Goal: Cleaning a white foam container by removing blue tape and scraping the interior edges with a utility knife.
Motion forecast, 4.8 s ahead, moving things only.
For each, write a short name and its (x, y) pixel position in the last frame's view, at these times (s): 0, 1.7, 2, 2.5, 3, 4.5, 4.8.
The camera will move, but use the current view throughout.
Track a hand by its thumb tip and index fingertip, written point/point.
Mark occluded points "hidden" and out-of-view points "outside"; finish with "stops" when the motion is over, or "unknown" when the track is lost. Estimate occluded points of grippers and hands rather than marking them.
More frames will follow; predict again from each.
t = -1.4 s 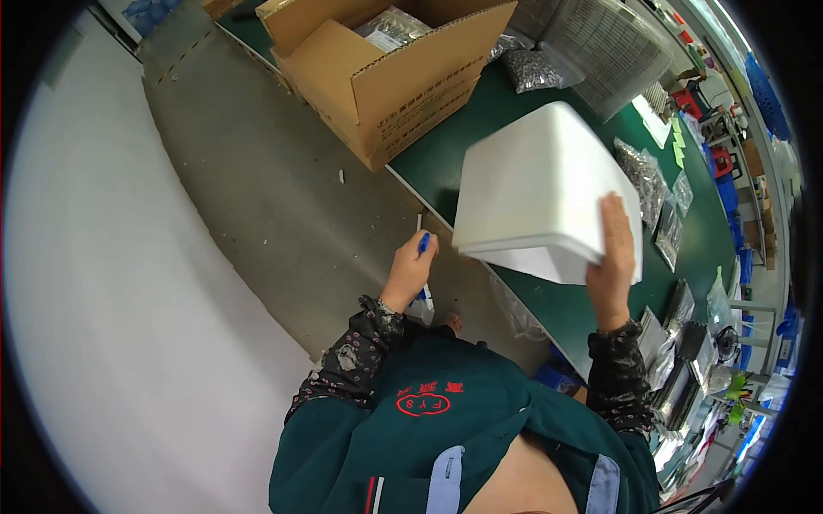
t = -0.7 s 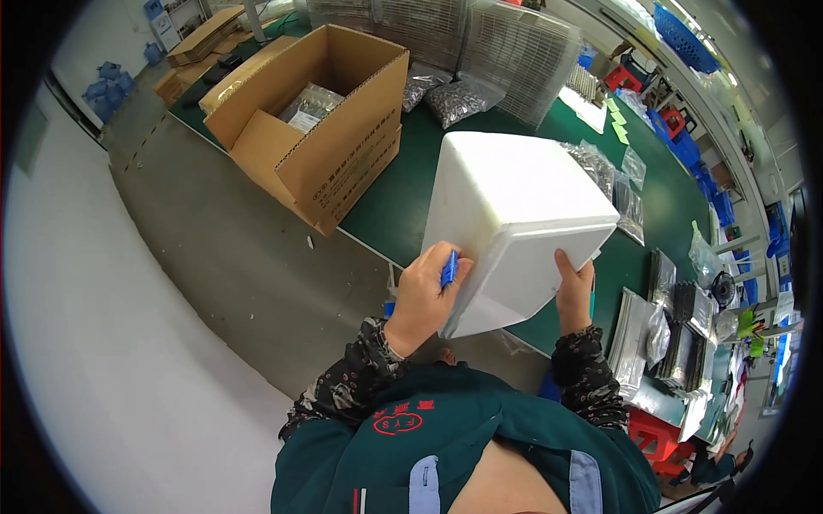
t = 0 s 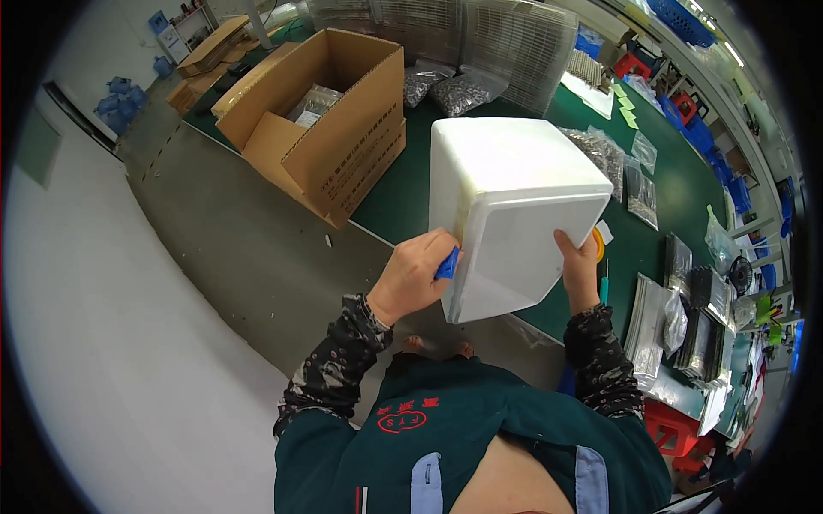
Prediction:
white foam container: (514, 215) (479, 204) (477, 199) (465, 219) (500, 205) stops
strip of blue and clear tape: (446, 265) (451, 155) (431, 150) (361, 200) (255, 177) (340, 294) (381, 296)
left hand: (455, 259)/(451, 254) (476, 89)/(463, 94) outside outside outside (331, 296)/(347, 291) (379, 307)/(390, 267)
right hand: (556, 233)/(560, 217) (548, 245)/(556, 207) (543, 246)/(544, 203) (486, 237)/(476, 204) (493, 238)/(478, 207) (382, 322)/(373, 316) (373, 332)/(379, 314)

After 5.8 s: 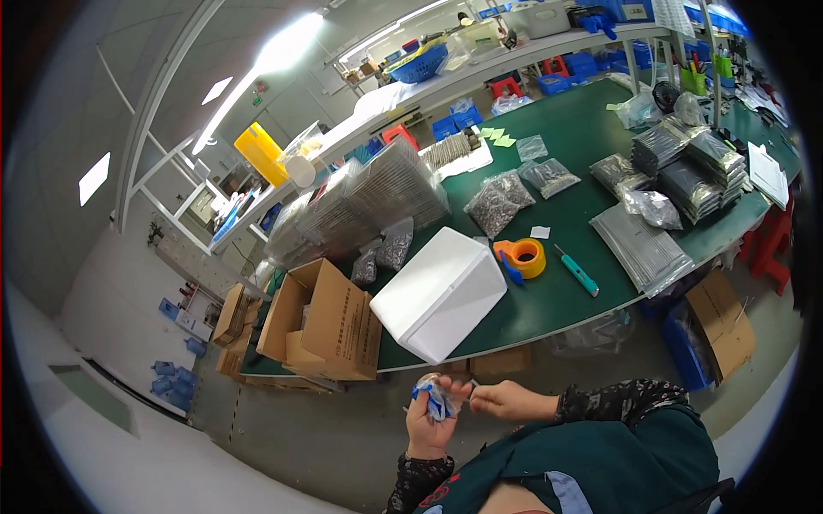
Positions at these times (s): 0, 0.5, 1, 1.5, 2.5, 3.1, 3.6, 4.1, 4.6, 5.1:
white foam container: (440, 294) (440, 294) (440, 294) (440, 294) (440, 294) (440, 294) (440, 294) (436, 303) (445, 312) (450, 324)
strip of blue and clear tape: (437, 402) (454, 405) (489, 387) (521, 369) (420, 490) (385, 407) hidden hidden hidden hidden
left hand: (422, 387)/(434, 377) (443, 380)/(458, 378) (497, 364)/(520, 352) (491, 382)/(516, 366) (407, 492)/(412, 492) (350, 457)/(351, 455) (420, 400)/(396, 380) (378, 338)/(360, 328) (395, 335)/(380, 326) (401, 320)/(395, 311)
right hand: (474, 405)/(475, 409) (487, 401)/(478, 393) (484, 413)/(481, 391) (503, 371)/(507, 367) (568, 402)/(569, 395) (567, 413)/(570, 408) (544, 314)/(551, 294) (482, 266)/(485, 245) (494, 296)/(498, 273) (499, 284)/(505, 262)

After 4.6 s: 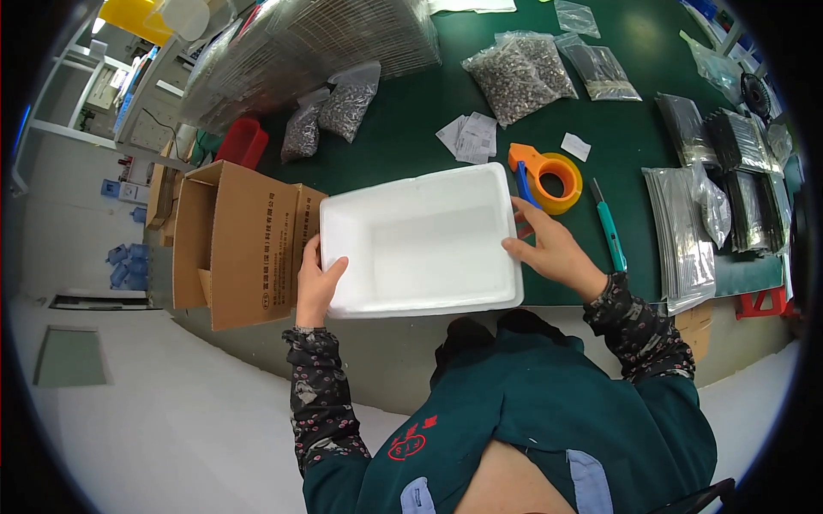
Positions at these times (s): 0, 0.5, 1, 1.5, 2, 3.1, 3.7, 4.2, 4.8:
white foam container: (420, 242) (425, 258) (441, 256) stops
teal utility knife: (611, 231) (611, 231) (611, 231) (632, 235) (406, 204) (389, 201) (408, 207) (410, 219) (414, 220)
left hand: (343, 260)/(323, 237) (351, 231)/(343, 209) (360, 220)/(352, 200) (362, 217)/(354, 198) (372, 212)/(355, 198) (380, 195)/(371, 195) stops
right hand: (503, 248)/(511, 200) (513, 226)/(527, 187) (617, 255)/(636, 239) (631, 261)/(643, 256) (426, 245)/(427, 217) (433, 245)/(406, 195) (412, 230)/(421, 215) (417, 242)/(424, 227) (428, 247)/(430, 235)

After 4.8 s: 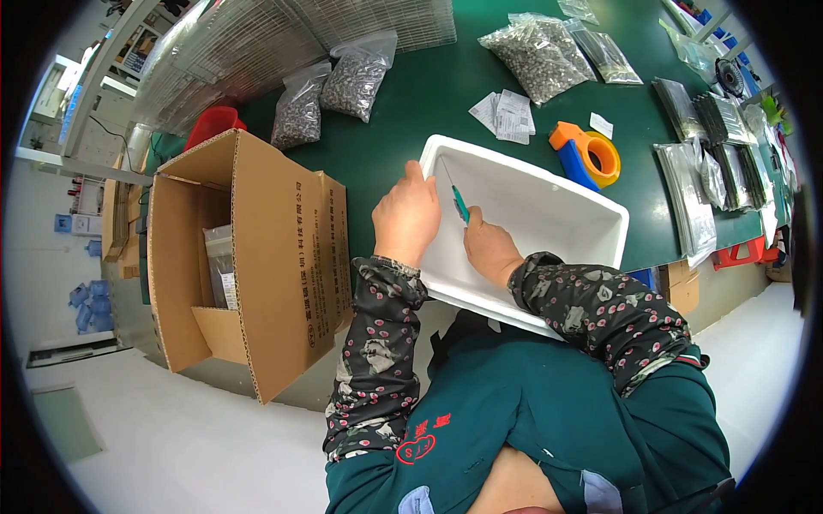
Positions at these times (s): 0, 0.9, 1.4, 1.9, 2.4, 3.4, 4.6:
teal utility knife: (462, 207) (470, 220) (463, 214) (464, 216) (471, 224) (468, 227) (465, 195)
right hand: (473, 236)/(473, 222) (476, 250)/(483, 241) (471, 241)/(474, 230) (478, 248)/(480, 236) (483, 252)/(486, 243) (478, 254)/(483, 249) (507, 220)/(473, 191)

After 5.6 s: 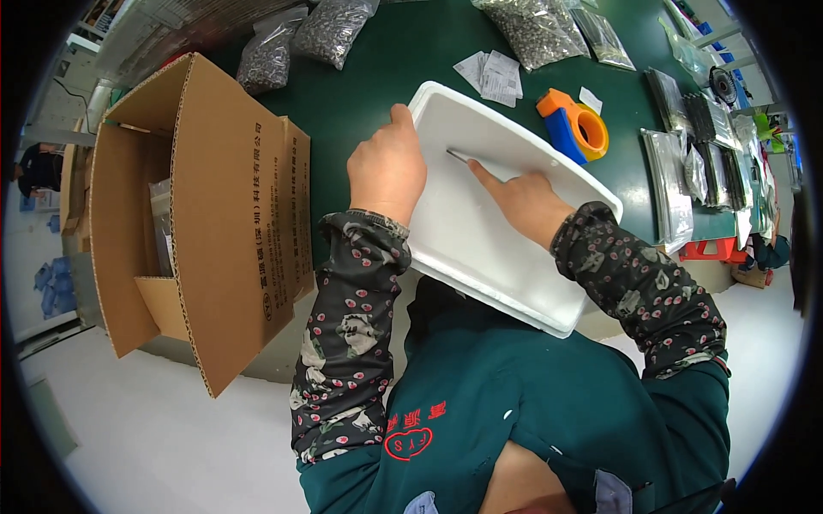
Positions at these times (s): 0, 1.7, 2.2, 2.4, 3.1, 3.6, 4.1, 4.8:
white foam container: (504, 206) (497, 204) (526, 179) (510, 183) (479, 146) stops
teal utility knife: (468, 161) (549, 195) (646, 200) (631, 198) (623, 212) (613, 210) (608, 214) (603, 215)
left hand: (410, 142)/(392, 130) (412, 131)/(395, 114) (569, 225)/(558, 156) (587, 231)/(577, 178) (546, 219)/(540, 212) (542, 220)/(538, 216) (544, 220)/(537, 217) (538, 218)/(530, 212)
right hand: (509, 197)/(475, 161) (589, 223)/(555, 184) (648, 220)/(651, 202) (635, 213)/(639, 200) (622, 234)/(612, 192) (620, 230)/(601, 190) (610, 233)/(601, 195) (605, 233)/(594, 197)

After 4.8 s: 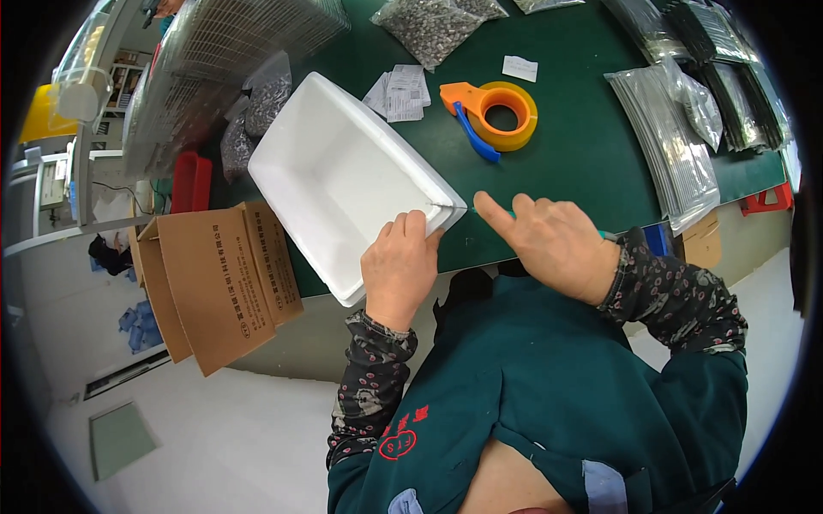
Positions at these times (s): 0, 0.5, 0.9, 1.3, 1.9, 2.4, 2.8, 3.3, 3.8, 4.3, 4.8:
white foam container: (350, 188) (350, 187) (352, 184) (350, 181) (348, 182) (351, 182) (350, 183) (353, 182) (352, 184) (354, 185) (351, 207)
teal utility knife: (509, 215) (507, 212) (507, 215) (491, 210) (503, 214) (501, 212) (496, 212) (493, 209) (499, 215) (534, 215) (545, 250)
left hand: (436, 235)/(417, 234) (435, 235)/(418, 230) (429, 231)/(412, 232) (429, 228)/(411, 218) (422, 228)/(405, 219) (426, 226)/(406, 218) (428, 228)/(410, 222) (425, 228)/(405, 225) (423, 231)/(405, 229) (431, 224)/(409, 219) (338, 290)/(351, 251)
right hand: (522, 235)/(486, 198) (517, 234)/(485, 198) (512, 233)/(479, 196) (495, 229)/(466, 193) (502, 231)/(474, 198) (495, 225)/(473, 198) (493, 220)/(470, 195) (490, 219)/(472, 200) (498, 223)/(480, 205) (528, 226)/(511, 201) (555, 270)/(550, 243)

